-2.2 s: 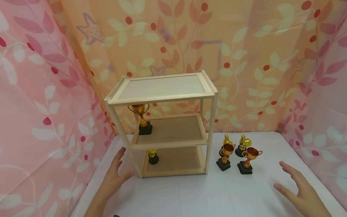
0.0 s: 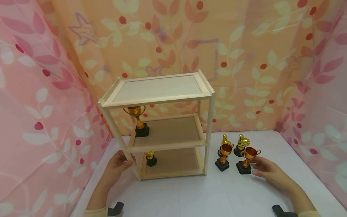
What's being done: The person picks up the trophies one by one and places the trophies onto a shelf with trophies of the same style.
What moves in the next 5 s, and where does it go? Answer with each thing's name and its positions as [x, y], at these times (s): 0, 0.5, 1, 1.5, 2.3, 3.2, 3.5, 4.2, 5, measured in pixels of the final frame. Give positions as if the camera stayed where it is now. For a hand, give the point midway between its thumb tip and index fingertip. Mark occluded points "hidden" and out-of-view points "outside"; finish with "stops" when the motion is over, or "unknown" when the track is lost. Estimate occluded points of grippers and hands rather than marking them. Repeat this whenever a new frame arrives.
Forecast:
gold cup trophy with black square base: [247, 160] [247, 161] [247, 162] [248, 162] [248, 158] [252, 153] [250, 155] [233, 156] [204, 155]
right hand: [252, 166] [248, 166] [248, 168] [249, 168] [248, 166] [252, 162] [250, 164] [233, 168] [206, 166]

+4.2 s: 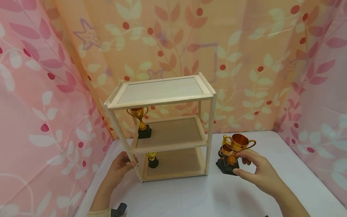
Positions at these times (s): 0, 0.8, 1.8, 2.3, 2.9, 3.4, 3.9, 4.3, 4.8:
gold cup trophy with black square base: [235, 154] [207, 153] [182, 140] [175, 132] [169, 125] [164, 121] [161, 120] stops
right hand: [235, 166] [209, 164] [184, 150] [178, 141] [171, 134] [167, 127] [164, 125] stops

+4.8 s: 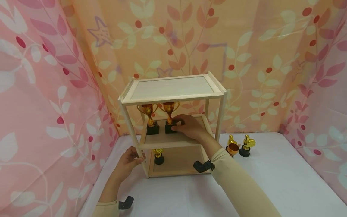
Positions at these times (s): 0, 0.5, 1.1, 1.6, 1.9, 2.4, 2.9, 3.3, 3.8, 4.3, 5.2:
right hand: [171, 124] [172, 124] [172, 124] [172, 124] [172, 124] [176, 124] [181, 131] [190, 141] [203, 154] [217, 153] [236, 146]

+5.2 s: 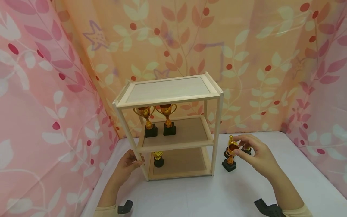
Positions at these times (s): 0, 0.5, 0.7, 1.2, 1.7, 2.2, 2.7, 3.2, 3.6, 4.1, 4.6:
right hand: [235, 148] [240, 146] [243, 146] [245, 148] [243, 153] [241, 160] [237, 163] [235, 165] [235, 165] [234, 166] [234, 167]

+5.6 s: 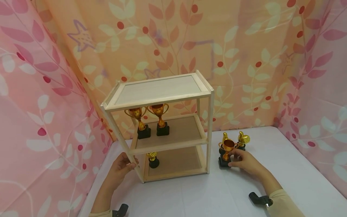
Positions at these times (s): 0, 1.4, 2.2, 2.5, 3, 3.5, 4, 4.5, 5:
gold cup trophy with black square base: [227, 154] [232, 141] [233, 139] [233, 139] [232, 140] [217, 143] [202, 140] [192, 135] [184, 130]
right hand: [229, 161] [234, 150] [235, 149] [235, 150] [233, 152] [220, 154] [206, 151] [194, 145] [185, 140]

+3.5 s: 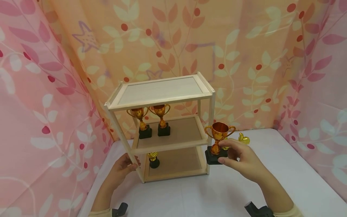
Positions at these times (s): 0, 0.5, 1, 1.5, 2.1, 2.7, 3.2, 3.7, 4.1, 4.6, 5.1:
gold cup trophy with black square base: [217, 143] [203, 140] [193, 135] [185, 131] [180, 121] [178, 119] [180, 119] [183, 119] stops
right hand: [220, 154] [206, 151] [195, 145] [186, 140] [181, 130] [181, 125] [183, 124] [186, 125] [185, 125] [187, 123] [190, 127]

